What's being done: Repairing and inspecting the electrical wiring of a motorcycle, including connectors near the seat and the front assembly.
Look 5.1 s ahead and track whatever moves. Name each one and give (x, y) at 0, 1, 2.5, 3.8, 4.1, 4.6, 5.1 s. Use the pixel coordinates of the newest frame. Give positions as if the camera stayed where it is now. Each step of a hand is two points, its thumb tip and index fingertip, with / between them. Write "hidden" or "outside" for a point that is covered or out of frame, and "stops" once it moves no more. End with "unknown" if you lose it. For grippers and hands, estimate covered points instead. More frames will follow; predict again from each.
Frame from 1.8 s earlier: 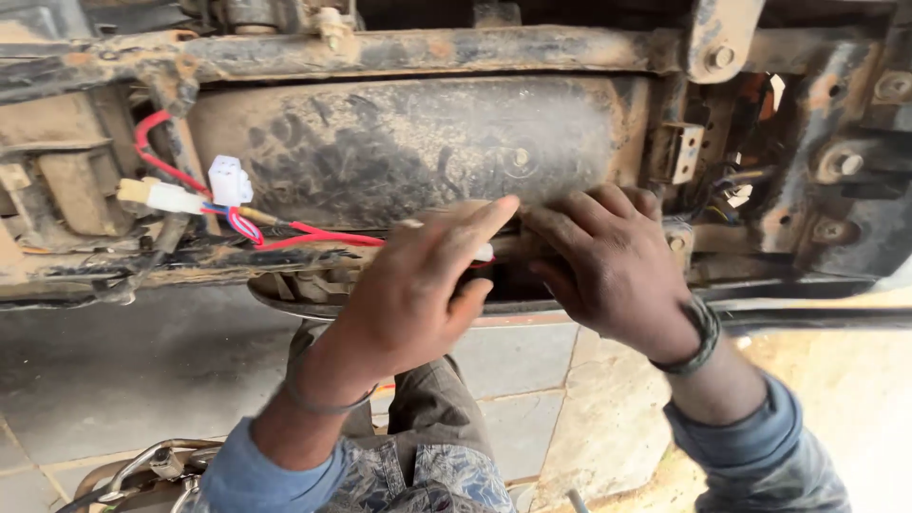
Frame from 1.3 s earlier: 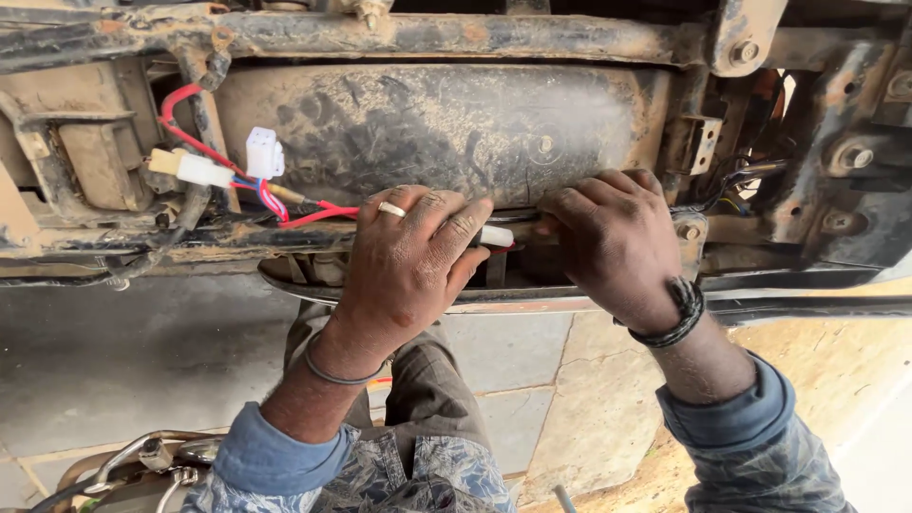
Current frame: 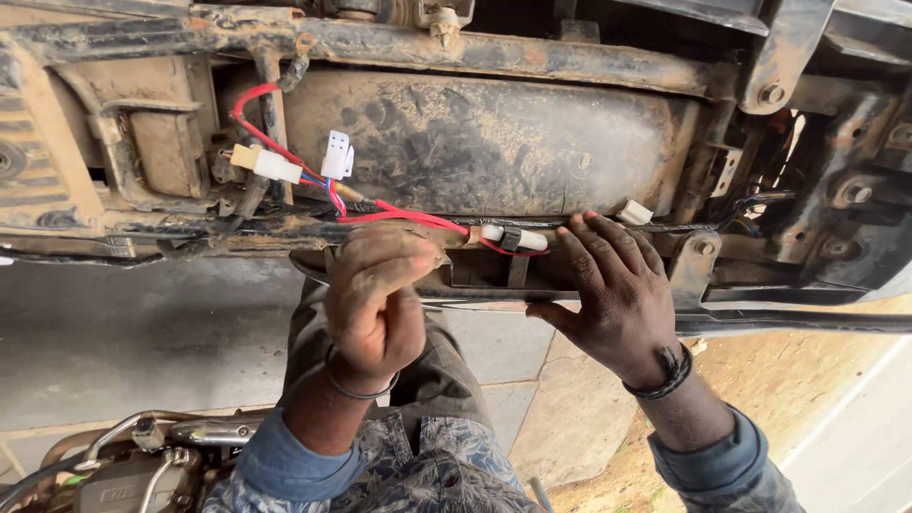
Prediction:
left hand: (398, 266)/(420, 260) (210, 271)/(163, 262) (157, 408)/(113, 393) outside outside outside outside
right hand: (529, 312)/(561, 231) (427, 272)/(443, 233) (252, 235)/(223, 181) outside outside outside outside

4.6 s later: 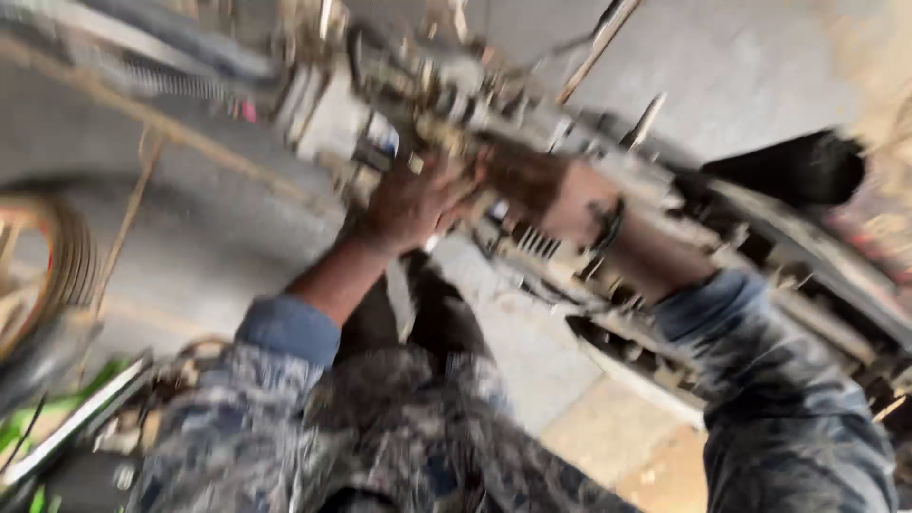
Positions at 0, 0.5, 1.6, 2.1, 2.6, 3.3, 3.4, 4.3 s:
left hand: (469, 209)/(475, 164) (428, 248)/(416, 215) (27, 359)/(24, 354) outside outside outside outside unknown
right hand: (502, 190)/(475, 171) (495, 245)/(515, 195) (308, 298)/(318, 287) (282, 259)/(302, 245) (236, 195)/(254, 188) unknown

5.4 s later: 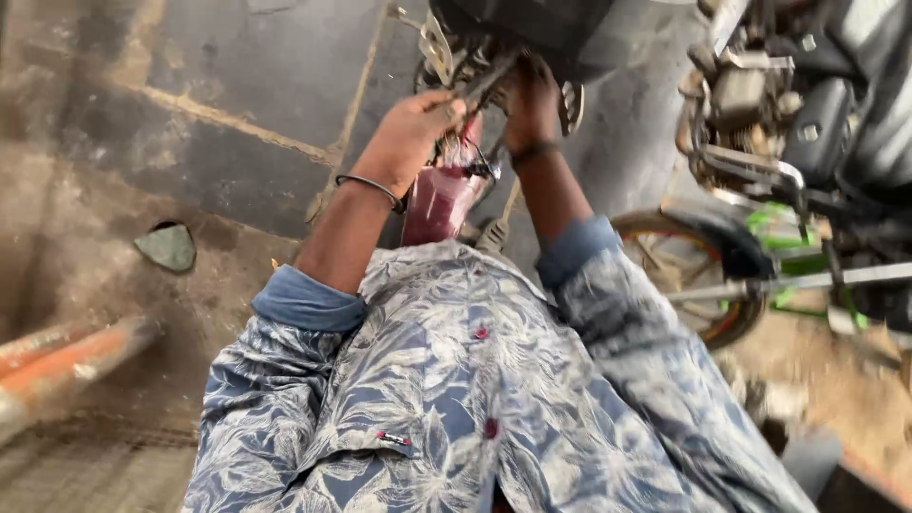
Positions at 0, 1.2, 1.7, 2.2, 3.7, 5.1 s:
multicoloured wire bundle with connectors: (463, 154) (463, 154) (463, 154) (463, 154) (463, 161) (463, 186)
black-sleeved cable with yellow wires: (482, 86) (516, 83) stops
left hand: (463, 102)/(475, 111) (527, 20)/outside (550, 28)/outside (531, 29)/outside (455, 140)/(455, 143) (428, 141)/(432, 144)
right hand: (525, 54)/(518, 56) (563, 93)/(554, 105) (538, 102)/(532, 109) (532, 107)/(533, 111) (491, 149)/(484, 134) (484, 146)/(484, 156)

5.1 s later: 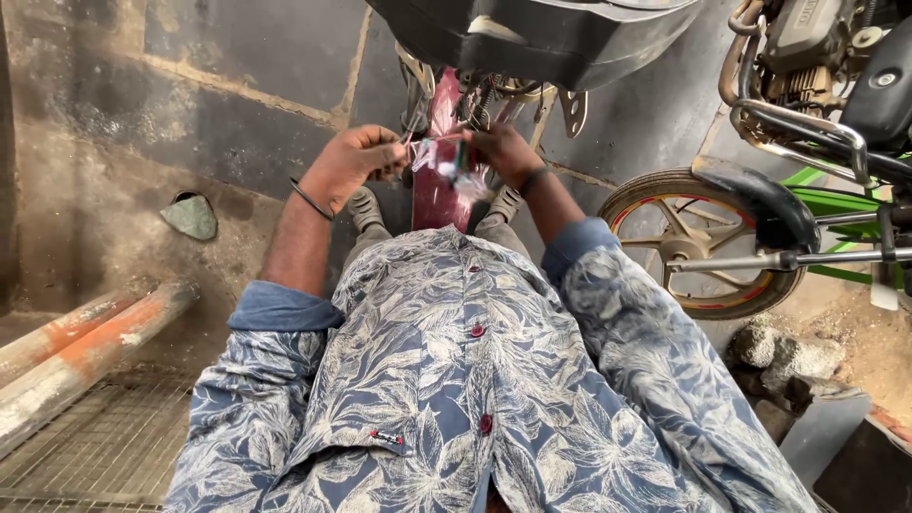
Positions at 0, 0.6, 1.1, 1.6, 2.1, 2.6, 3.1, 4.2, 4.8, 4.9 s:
multicoloured wire bundle with connectors: (459, 164) (499, 162) (507, 163) (506, 158) (499, 160) (504, 165) (520, 165) (527, 172) (493, 170) (491, 166)
black-sleeved cable with yellow wires: (467, 103) (467, 103) (467, 103) (480, 97) (469, 152) (453, 172) (463, 169) (513, 143) (474, 132) (478, 129)
left hand: (395, 145)/(401, 147) (414, 149)/(427, 127) (417, 140)/(405, 109) (483, 104)/(468, 82) (451, 159)/(468, 157) (426, 144)/(450, 149) (456, 136)/(472, 144) (511, 116)/(531, 119) (479, 134)/(474, 149) (484, 133)/(466, 151)
right hand: (467, 135)/(470, 143) (507, 197)/(500, 138) (523, 198)/(520, 165) (510, 206)/(493, 169) (507, 191)/(498, 173) (501, 192)/(496, 174) (537, 152)/(529, 138) (520, 178)/(523, 170) (500, 149)/(502, 142) (493, 142)/(494, 138)

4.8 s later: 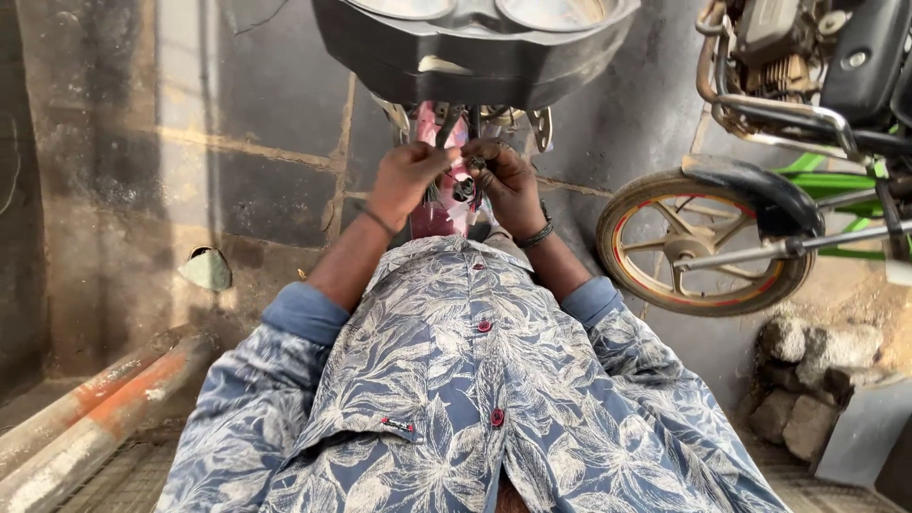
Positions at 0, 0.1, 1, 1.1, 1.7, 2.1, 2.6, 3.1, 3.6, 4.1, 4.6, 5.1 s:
multicoloured wire bundle with connectors: (467, 188) (467, 185) (474, 187) (475, 191) (473, 195) (468, 183) (471, 184) (472, 181) (474, 178) (469, 182) (497, 161) (469, 172)
black-sleeved cable with yellow wires: (440, 154) (444, 151) (450, 152) (450, 155) (433, 158) (420, 156) (424, 159) (423, 158) (429, 158) (429, 165) (445, 163) (436, 171)
left hand: (452, 156)/(450, 171) (457, 155)/(443, 174) (455, 166)/(457, 164) (452, 169)/(456, 165) (440, 176)/(439, 162) (430, 169)/(425, 159) (436, 172)/(437, 171) (435, 165)/(432, 171) (442, 169)/(436, 171) (448, 178)/(440, 177) (470, 183)/(460, 181) (432, 167)/(446, 171)
right hand: (472, 168)/(473, 161) (467, 162)/(467, 159) (474, 179)/(479, 172) (476, 181)/(481, 173) (466, 185)/(466, 171) (464, 198)/(453, 170) (464, 206)/(461, 186) (454, 200)/(462, 180) (463, 193)/(466, 172) (465, 196)/(464, 174) (476, 192)/(472, 170) (465, 202)/(466, 175)

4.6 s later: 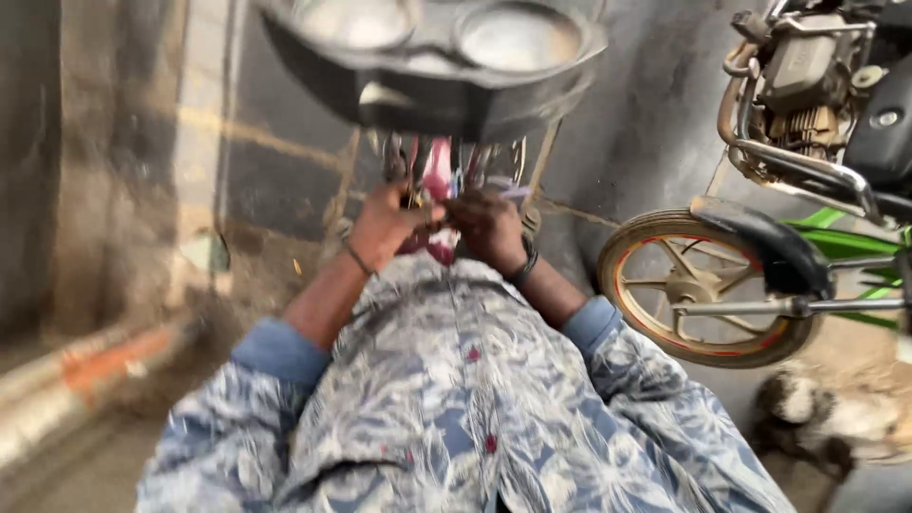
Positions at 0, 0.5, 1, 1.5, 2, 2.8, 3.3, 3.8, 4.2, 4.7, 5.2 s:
multicoloured wire bundle with connectors: (462, 197) (426, 206) (440, 225) (399, 242) stops
black-sleeved cable with yellow wires: (416, 191) (403, 199) (415, 215) (423, 218) (405, 209) (415, 208) (416, 201) (412, 196) (410, 208) (414, 205) (421, 201)
left hand: (439, 213)/(429, 210) (398, 195)/(414, 199) (404, 220)/(424, 213) (417, 249)/(419, 193) (389, 233)/(404, 216) (391, 235)/(401, 207) (382, 206)/(399, 201) (376, 185)/(391, 198) (406, 217)/(402, 215) (415, 213)/(417, 200) (407, 184)/(418, 193)
right hand: (446, 223)/(442, 201) (432, 232)/(435, 205) (446, 249)/(441, 211) (432, 234)/(432, 221) (446, 228)/(439, 232) (443, 226)/(435, 219) (432, 225)/(430, 227) (436, 216)/(436, 213) (440, 226)/(431, 199) (471, 202)/(454, 188) (442, 202)/(438, 205)

